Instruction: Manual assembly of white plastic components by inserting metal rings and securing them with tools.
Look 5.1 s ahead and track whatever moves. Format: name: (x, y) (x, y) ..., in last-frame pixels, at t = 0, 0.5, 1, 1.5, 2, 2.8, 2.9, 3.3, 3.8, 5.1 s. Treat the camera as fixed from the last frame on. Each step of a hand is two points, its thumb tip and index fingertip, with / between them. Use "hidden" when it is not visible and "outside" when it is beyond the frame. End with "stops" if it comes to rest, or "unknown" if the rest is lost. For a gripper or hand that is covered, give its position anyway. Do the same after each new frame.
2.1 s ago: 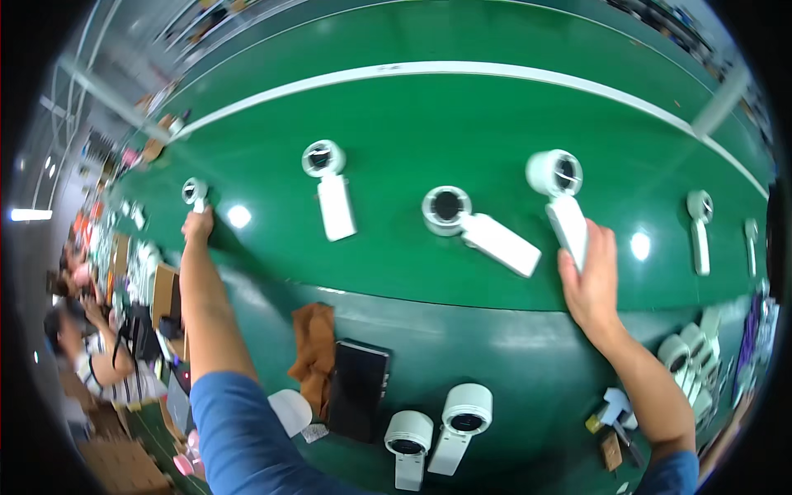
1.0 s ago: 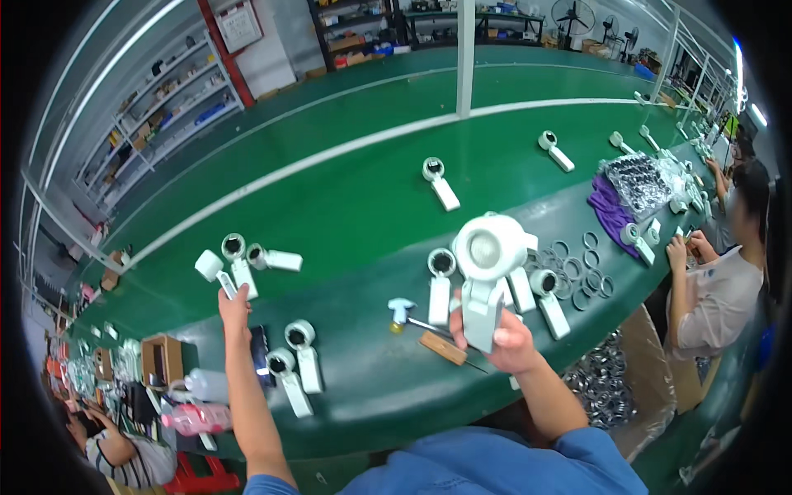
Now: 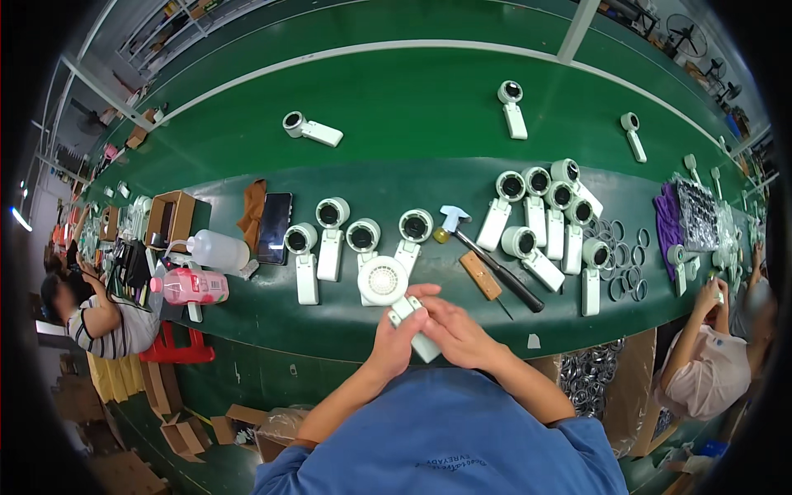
white handheld fan: (396, 303) (388, 278) (387, 273) (398, 278) (413, 292) (417, 299) (396, 329) (354, 389) (369, 379) (379, 326)
wooden-handled screwdriver: (483, 278) (475, 275) (472, 326) (486, 331) (477, 339) (477, 360) (462, 360) (478, 381) (473, 362) (476, 359)
left hand: (426, 320)/(433, 282) (414, 292)/(416, 278) (419, 291)/(424, 278) (428, 296)/(432, 282) (435, 308)/(436, 302) (431, 316)/(429, 309) (428, 323)/(424, 317) (400, 349)/(375, 344) (415, 348)/(402, 341) (416, 331)/(409, 329)
right hand: (418, 337)/(417, 315) (472, 288)/(483, 267) (488, 347)/(498, 333) (502, 352)/(508, 339) (492, 354)/(487, 329) (477, 381)/(462, 352) (475, 385)/(459, 356) (493, 397)/(478, 373) (489, 369)/(471, 357) (473, 371)/(470, 344)

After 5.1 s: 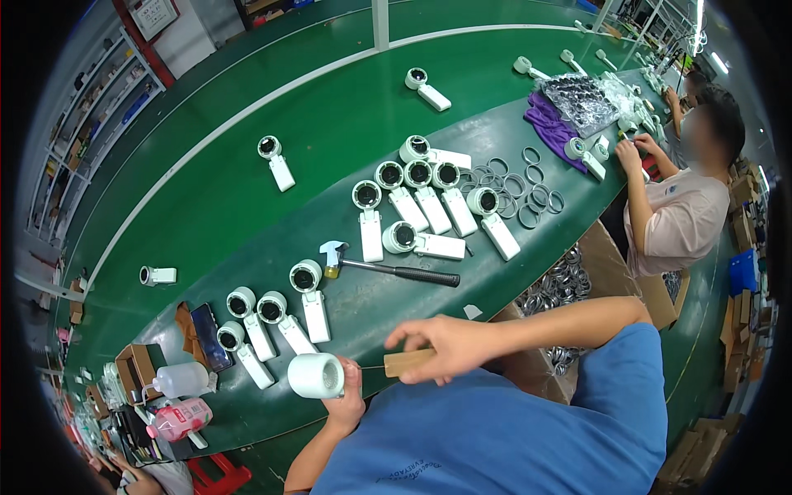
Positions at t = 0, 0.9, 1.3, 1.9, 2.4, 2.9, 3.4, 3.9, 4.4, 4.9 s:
white handheld fan: (319, 376) (356, 348) (383, 334) (390, 331) (397, 334) (384, 338) (368, 336) (369, 335) (373, 351) (393, 357)
wooden-handled screwdriver: (406, 364) (485, 275) stops
silver metal ring: hidden hidden hidden hidden (531, 205) (396, 334) (359, 333) (361, 328) hidden hidden
left hand: (351, 365)/(347, 366) (364, 345)/(366, 342) (373, 327)/(377, 331) (373, 328)/(350, 301) (390, 331)/(357, 295) (397, 337)/(371, 288) (393, 346)/(356, 286) (393, 342)/(351, 286) (371, 344)/(350, 310) (410, 307)/(404, 295)
right hand: (414, 374)/(394, 354) (482, 290)/(471, 271) (419, 344)/(409, 313) (443, 314)/(435, 300) (528, 199)/(528, 195) (422, 309)/(416, 309) (386, 323)/(382, 320) (388, 317)/(385, 312) (347, 327)/(340, 300) (369, 321)/(360, 304)

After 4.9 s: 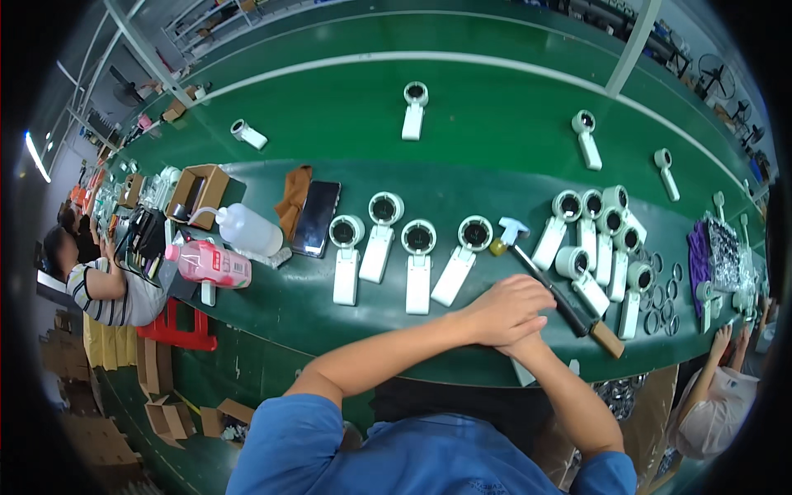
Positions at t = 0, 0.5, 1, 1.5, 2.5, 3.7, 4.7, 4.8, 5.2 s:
white handheld fan: (521, 365) (534, 245) (482, 137) stops
white handheld fan: (413, 109) (413, 109) (413, 109) (430, 147) (501, 305) (530, 339) (524, 338) stops
silver metal ring: hidden hidden hidden hidden hidden hidden (590, 349) (567, 359) (535, 336)
left hand: (541, 328)/(541, 314) (528, 214)/(524, 199) (416, 88)/(389, 82) (460, 183)/(450, 154) (533, 331)/(531, 289) (524, 321)/(531, 283) (539, 339)/(558, 306) (547, 346)/(568, 313) (516, 351)/(515, 335)
right hand: (485, 314)/(489, 294) (560, 343)/(553, 347) (552, 346)/(550, 350) (554, 332)/(562, 322) (518, 363)/(543, 336) (530, 370)/(518, 360) (597, 364)/(599, 360) (580, 367)/(583, 362) (554, 361)/(569, 343)

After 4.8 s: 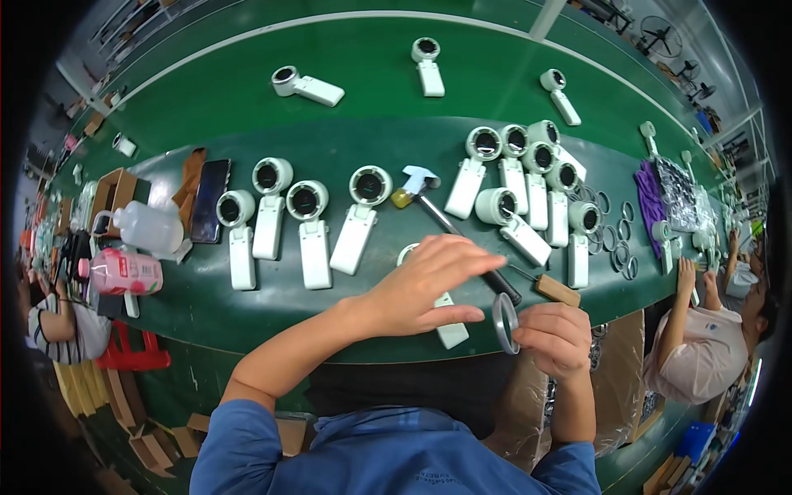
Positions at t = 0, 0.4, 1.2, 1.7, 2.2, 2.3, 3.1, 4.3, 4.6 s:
white handheld fan: (443, 309) (443, 309) (425, 289) (426, 293) (427, 292) (428, 292) (451, 320) (443, 297) (445, 295)
silver metal ring: (505, 323) (454, 299) (423, 279) (423, 277) (423, 264) (423, 264) hidden (439, 269) (444, 266)
left hand: (476, 309)/(495, 267) (434, 320)/(428, 301) (416, 300)/(419, 229) (412, 301)/(417, 228) (413, 293)/(412, 214) (413, 291)/(408, 211) (477, 269)/(455, 273) (438, 274)/(432, 251) (437, 276)/(433, 252)
right hand: (525, 330)/(526, 325) (488, 327)/(502, 304) (438, 288)/(441, 288) (435, 291)/(439, 291) (440, 276)/(452, 252) (429, 269)/(444, 235) (402, 272)/(402, 251) (443, 337)/(465, 303) (440, 337)/(463, 303)

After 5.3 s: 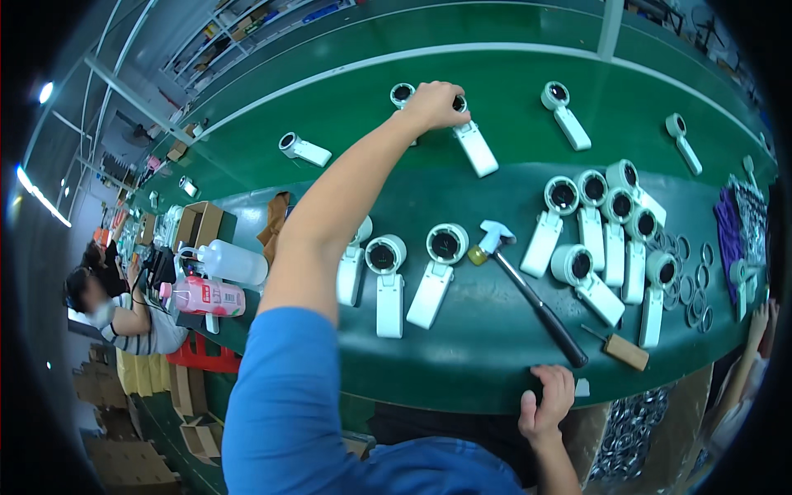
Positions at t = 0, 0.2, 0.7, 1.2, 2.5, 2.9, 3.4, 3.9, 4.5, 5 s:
white handheld fan: (470, 136) (467, 112) (382, 131) stops
white handheld fan: (403, 101) (403, 101) (392, 110) (486, 386) (452, 383) (454, 381) (476, 395) (468, 390) (413, 401) (418, 430)
wooden-handled screwdriver: (622, 350) (622, 350) (622, 350) (622, 350) (569, 431) (532, 437) (530, 439) (526, 429) (581, 412) (611, 342)
silver metal ring: (458, 104) (455, 91) (376, 112) stops
left hand: (463, 112)/(455, 95) (458, 92)/(441, 79) (428, 112)/(412, 112) (504, 423)/(519, 396) (480, 399)/(496, 375) (487, 404)/(496, 392) (488, 405)/(494, 396) (483, 398)/(486, 389) (468, 403)/(471, 378) (459, 419)/(439, 357)
right hand: (523, 393)/(535, 372) (524, 390)/(537, 372) (527, 393)/(535, 380) (535, 419)/(524, 381) (580, 438)/(587, 421) (539, 453)/(536, 435) (533, 449)/(524, 436) (535, 439)/(521, 438) (576, 422)/(577, 400) (591, 374)/(610, 341)

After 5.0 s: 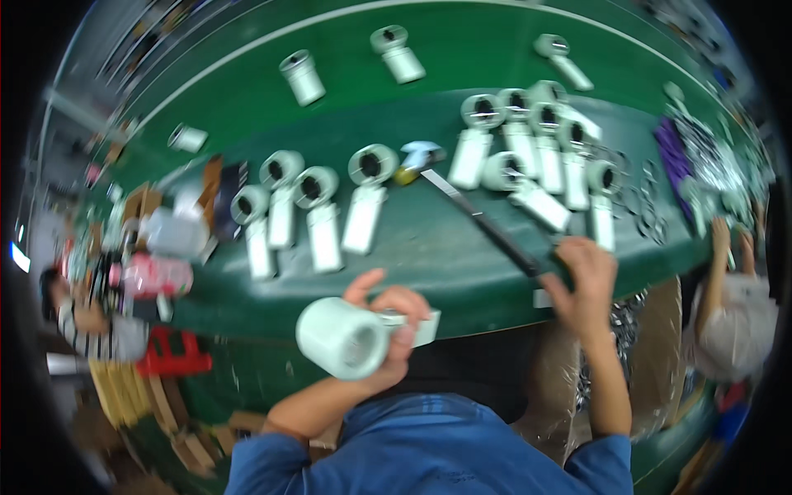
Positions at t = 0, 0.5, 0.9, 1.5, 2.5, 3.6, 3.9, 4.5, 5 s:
white handheld fan: (361, 334) (434, 271) (436, 270) (450, 264) (442, 267) (452, 299) (468, 296) (440, 272) (464, 217)
wooden-handled screwdriver: (563, 254) (576, 264) stops
silver metal ring: hidden hidden hidden (482, 260) (430, 262) hidden hidden (421, 244) hidden
left hand: (413, 336)/(378, 268) (415, 259)/(382, 198) (424, 257)/(405, 216) (452, 259)/(437, 227) (435, 287)/(439, 205) (418, 272)/(403, 202) (473, 248)/(479, 230) (408, 258)/(395, 211) (460, 177)/(446, 140)
right hand: (549, 286)/(561, 248) (453, 318)/(448, 296) (634, 215)/(640, 205) (489, 280)/(492, 276) (440, 258)/(436, 253) (396, 224)/(405, 204) (431, 251)/(429, 231) (490, 233)/(481, 229) (500, 278)/(496, 277)

